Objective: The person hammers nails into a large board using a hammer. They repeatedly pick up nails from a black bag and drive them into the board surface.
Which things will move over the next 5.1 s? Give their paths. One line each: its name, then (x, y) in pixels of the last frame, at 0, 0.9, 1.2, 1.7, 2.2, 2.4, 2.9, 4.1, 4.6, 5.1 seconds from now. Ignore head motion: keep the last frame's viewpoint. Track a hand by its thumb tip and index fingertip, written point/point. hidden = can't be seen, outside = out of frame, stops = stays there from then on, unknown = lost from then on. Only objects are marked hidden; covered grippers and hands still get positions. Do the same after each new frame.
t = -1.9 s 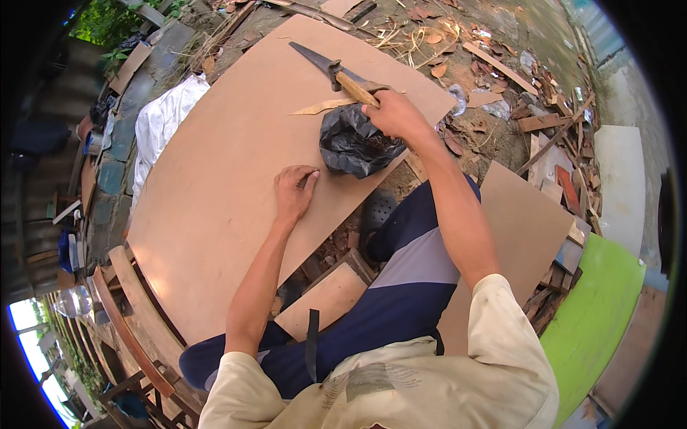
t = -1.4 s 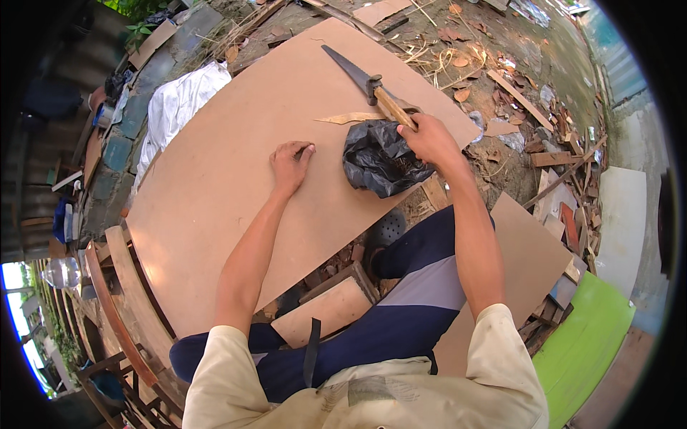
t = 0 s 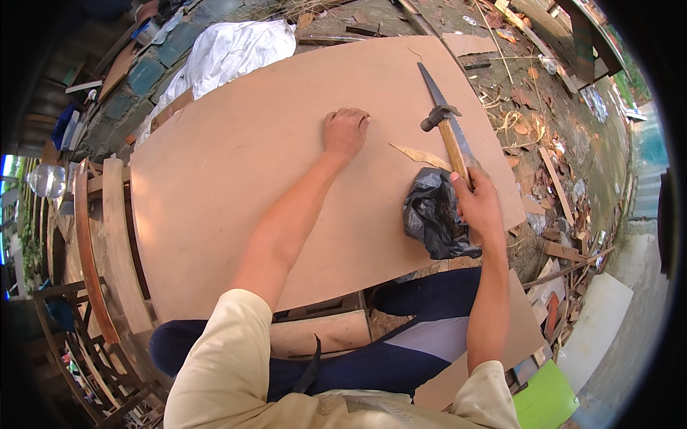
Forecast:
claw hammer with wooden handle: (452, 148) (446, 148) (444, 148) (441, 150) (435, 142) (429, 141) (399, 111) (378, 104) (374, 112) (376, 113)
small metal nail: (367, 117) (355, 103) (355, 101) (355, 101) (355, 101) (357, 102) (356, 102) (356, 104) (356, 105) hidden
left hand: (367, 120)/(365, 119) (356, 106)/(357, 105) (355, 104)/(356, 103) (355, 103)/(355, 101) (355, 102)/(355, 101) (355, 105)/(356, 104) (356, 105)/(354, 104) (357, 106)/(357, 102) (348, 113)/(346, 102) (345, 113)/(346, 104)
right hand: (452, 175)/(456, 186) (449, 174)/(454, 183) (447, 175)/(453, 184) (445, 175)/(452, 183) (438, 168)/(448, 177) (431, 163)/(440, 173) (400, 131)/(411, 141) (380, 125)/(390, 130) (378, 129)/(389, 132) (380, 132)/(390, 135)

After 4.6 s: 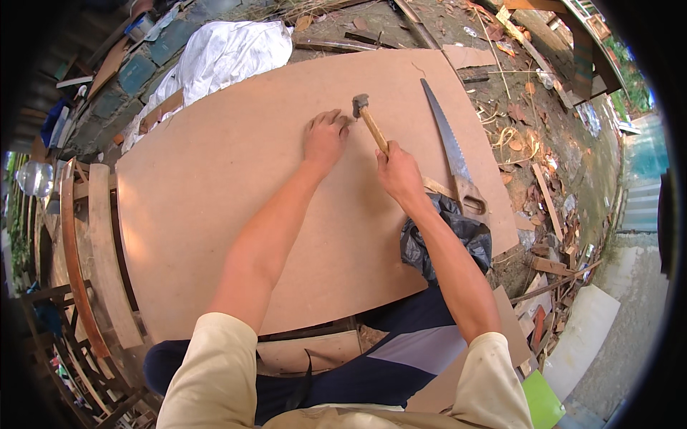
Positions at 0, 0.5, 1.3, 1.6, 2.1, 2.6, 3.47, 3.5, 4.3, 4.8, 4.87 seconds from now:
claw hammer with wooden handle: (375, 130) (376, 131) (407, 161) (431, 189) (425, 185) (430, 174) (423, 178) (423, 176) stops
left hand: (346, 127)/(344, 116) (343, 128)/(344, 118) (347, 179)/(343, 154) (340, 215)/(335, 187) (347, 181)/(341, 158) (347, 119)/(343, 118) (351, 122)/(344, 119) (351, 121)/(344, 118) (352, 115)/(342, 117) (352, 121)/(346, 122) (354, 118)/(347, 122)
right hand: (378, 148)/(388, 151) (379, 152)/(389, 155) (408, 181)/(417, 193) (427, 211)/(430, 221) (420, 210)/(424, 218) (427, 198)/(434, 202) (420, 200)/(428, 207) (421, 199)/(429, 206) (425, 194)/(432, 200) stops

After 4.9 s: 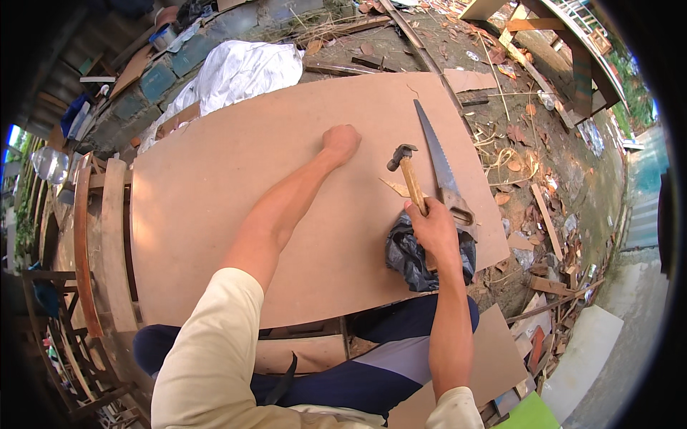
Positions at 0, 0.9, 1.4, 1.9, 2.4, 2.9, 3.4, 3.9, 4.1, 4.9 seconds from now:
claw hammer with wooden handle: (413, 183) (411, 186) (406, 182) (406, 191) (390, 190) (386, 189) (390, 187) (390, 189) (392, 187) (403, 187)
small metal nail: hidden hidden hidden hidden (342, 207) (341, 221) (354, 212) (354, 177) (364, 166) (367, 174)
left hand: (353, 137)/(348, 141) (364, 144)/(356, 147) (355, 168)/(351, 156) (360, 176)/(356, 167) (341, 211)/(341, 210) (341, 226)/(335, 234) (351, 213)/(345, 218) (355, 178)/(349, 175) (363, 165)/(358, 160) (366, 175)/(362, 173)
right hand: (409, 204)/(417, 211) (404, 202)/(417, 210) (405, 202)/(416, 209) (404, 209)/(416, 211) (391, 212)/(401, 204) (390, 217)/(395, 185) (393, 211)/(399, 178) (392, 209)/(398, 179) (395, 207)/(402, 180) (402, 203)/(410, 178)

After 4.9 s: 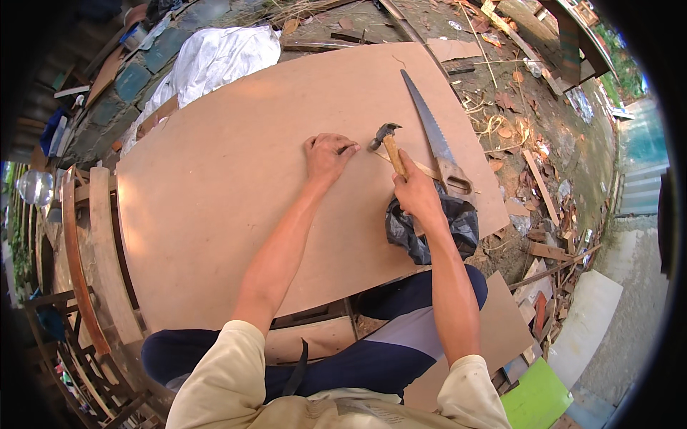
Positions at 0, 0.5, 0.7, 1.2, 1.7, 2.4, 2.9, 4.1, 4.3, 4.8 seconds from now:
claw hammer with wooden handle: (396, 159) (376, 155) (377, 152) (378, 153) (378, 158) (381, 152) (369, 155) (412, 142) (425, 149) (402, 164)
small metal nail: (357, 148) (357, 147) (358, 146) (358, 146) (358, 148) (353, 148) (346, 143) (338, 134) (339, 136) (344, 143)
left hand: (357, 149)/(353, 147) (358, 149)/(351, 148) (359, 150)/(350, 148) (359, 150)/(352, 149) (359, 150)/(351, 149) (351, 150)/(350, 147) (345, 148)/(345, 142) (341, 137)/(339, 132) (340, 138)/(338, 133) (342, 148)/(342, 139)
right hand: (397, 175)/(403, 148) (383, 180)/(385, 145) (382, 181)/(384, 146) (382, 181)/(385, 148) (382, 184)/(386, 152) (385, 182)/(390, 149) (378, 186)/(381, 153) (410, 170)/(417, 139) (419, 176)/(429, 145) (403, 192)/(410, 159)

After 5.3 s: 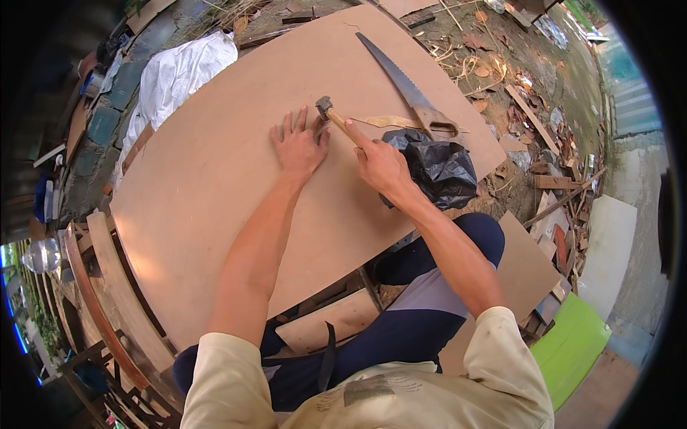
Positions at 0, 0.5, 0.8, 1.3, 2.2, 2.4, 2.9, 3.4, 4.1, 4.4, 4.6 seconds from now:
claw hammer with wooden handle: (342, 125) (351, 126) (355, 126) (356, 123) (379, 111) (386, 110) (383, 109) (381, 112) (382, 114) (385, 112) (415, 110)
left hand: (327, 133)/(320, 117) (329, 130)/(322, 114) (328, 131)/(322, 114) (328, 133)/(322, 114) (320, 122)/(317, 119) (323, 125)/(319, 119) (316, 123)/(308, 115) (325, 122)/(311, 116) (321, 122)/(284, 109) (325, 123)/(283, 110) (338, 128)/(311, 113)
right hand: (359, 152)/(350, 120) (363, 154)/(357, 121) (365, 154)/(361, 121) (366, 150)/(364, 116) (378, 133)/(387, 103) (384, 132)/(393, 103) (384, 132)/(391, 103) (381, 135)/(388, 104) (384, 138)/(390, 108) (389, 139)/(394, 108) (414, 138)/(422, 128)

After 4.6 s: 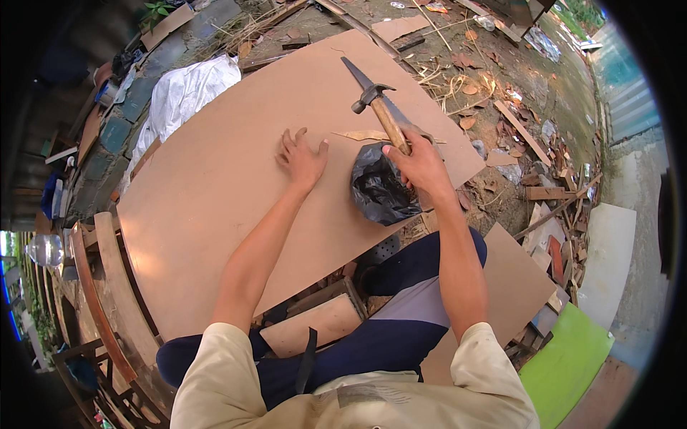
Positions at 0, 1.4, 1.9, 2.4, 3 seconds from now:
claw hammer with wooden handle: (389, 123) (410, 137) (386, 132) (353, 143) (349, 144)
black plastic bag: (386, 184) (395, 183) (396, 188) (407, 181) (407, 181)
small metal nail: hidden hidden (376, 167) (344, 173) (286, 91)
left hand: (325, 144)/(302, 131) (393, 178)/(389, 175) (372, 163)/(370, 161) (333, 162)/(336, 162) (289, 97)/(284, 93)
right hand: (387, 148)/(398, 141) (409, 158)/(418, 164) (379, 168)/(389, 161) (349, 171)/(358, 168) (344, 169)/(351, 166)

